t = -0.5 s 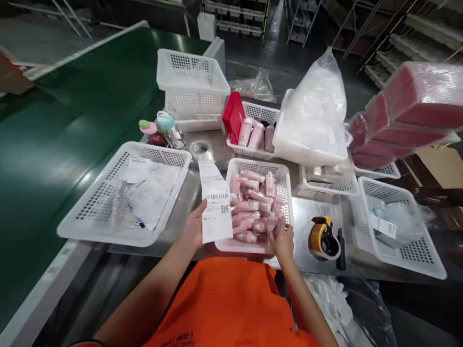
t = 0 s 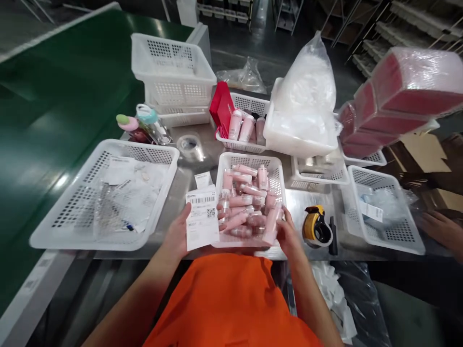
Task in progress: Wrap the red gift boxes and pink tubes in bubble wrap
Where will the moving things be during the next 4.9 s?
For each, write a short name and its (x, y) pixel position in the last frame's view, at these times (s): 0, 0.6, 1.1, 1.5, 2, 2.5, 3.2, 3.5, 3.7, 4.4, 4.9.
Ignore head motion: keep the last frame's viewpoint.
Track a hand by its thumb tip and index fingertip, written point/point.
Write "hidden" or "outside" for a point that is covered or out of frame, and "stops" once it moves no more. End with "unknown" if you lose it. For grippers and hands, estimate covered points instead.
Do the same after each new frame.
white shipping label strip: (202, 216) (210, 218) (210, 219) (214, 223) (212, 220) (218, 221) (216, 218) (223, 215) (226, 215) (228, 216) (230, 217)
pink tube with clear cap: (271, 224) (274, 242) (272, 241) (275, 240) (271, 238) (274, 237) (254, 269) (238, 293) (224, 315) stops
left hand: (195, 204)/(213, 199) (205, 205)/(224, 204) (204, 205)/(227, 204) (206, 208)/(230, 210) (205, 206)/(229, 206) (208, 204)/(235, 206) (205, 198)/(238, 204) (212, 194)/(247, 204) (214, 193)/(249, 204) (221, 193)/(255, 204) (223, 193)/(258, 204)
right hand: (274, 219)/(277, 206) (286, 225)/(269, 224) (286, 218)/(265, 219) (291, 221)/(269, 222) (269, 249)/(270, 222) (270, 247)/(271, 223) unknown

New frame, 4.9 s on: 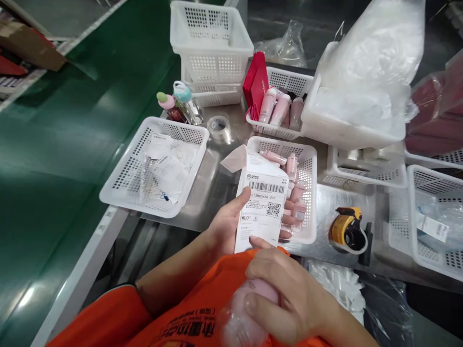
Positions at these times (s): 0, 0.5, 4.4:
white shipping label strip: (262, 209) (236, 204) hidden
pink tube with clear cap: (250, 313) (311, 214) hidden
left hand: (257, 182)/(295, 200) (234, 189)/(258, 187) unknown
right hand: (250, 292)/(246, 301) (294, 219)/(322, 199) (286, 180)/(284, 159)

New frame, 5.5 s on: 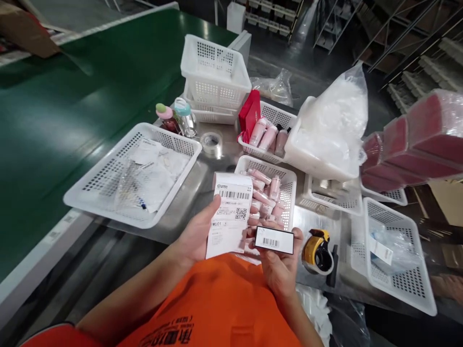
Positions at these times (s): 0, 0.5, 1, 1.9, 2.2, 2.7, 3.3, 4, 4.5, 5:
white shipping label strip: (230, 215) (230, 214) (235, 215) (242, 218) stops
small black box with white barcode face: (275, 240) (277, 248) (264, 303) (227, 317) (228, 315) (228, 313) (228, 311) (229, 309) (227, 313) (249, 293)
left hand: (224, 193)/(256, 208) (224, 188)/(258, 209) (226, 193)/(257, 206) (237, 193)/(271, 208) (234, 193)/(269, 207) (237, 192)/(271, 213) (236, 192)/(270, 211) (239, 193)/(271, 211) (237, 193)/(269, 203) (235, 192)/(267, 202)
right hand: (267, 248)/(288, 230) (268, 252)/(293, 243) (251, 305)/(235, 275) (240, 319)/(208, 294) (236, 319)/(209, 289) (232, 327)/(207, 289) (232, 325)/(210, 286) outside/(211, 284) (228, 323)/(207, 287) (253, 318)/(263, 287)

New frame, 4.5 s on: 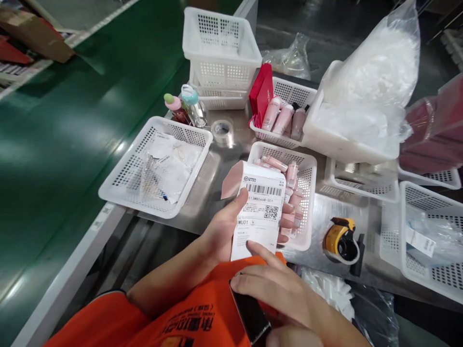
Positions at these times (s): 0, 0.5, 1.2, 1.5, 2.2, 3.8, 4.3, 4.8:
white shipping label strip: (259, 212) (258, 210) (257, 211) (256, 212) (259, 210) hidden hidden (271, 226)
small black box with white barcode face: (250, 312) (274, 299) (268, 306) (266, 309) (289, 275) (286, 132) hidden hidden
left hand: (253, 185)/(290, 195) (250, 183)/(287, 193) (249, 188)/(282, 200) (248, 188)/(282, 197) (253, 186)/(286, 201) unknown
right hand: (252, 323)/(228, 284) (280, 326)/(291, 298) unknown

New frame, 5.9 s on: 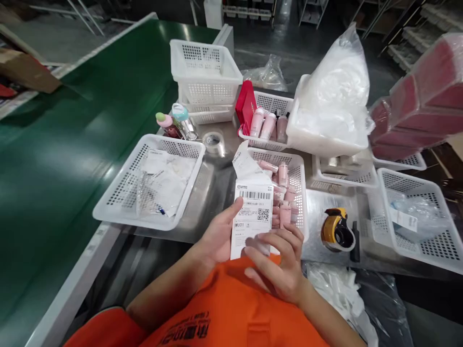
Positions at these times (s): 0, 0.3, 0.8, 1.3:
right hand: (247, 263)/(248, 252) (245, 258)/(247, 247) (249, 253)/(248, 242) (249, 252)/(248, 240)

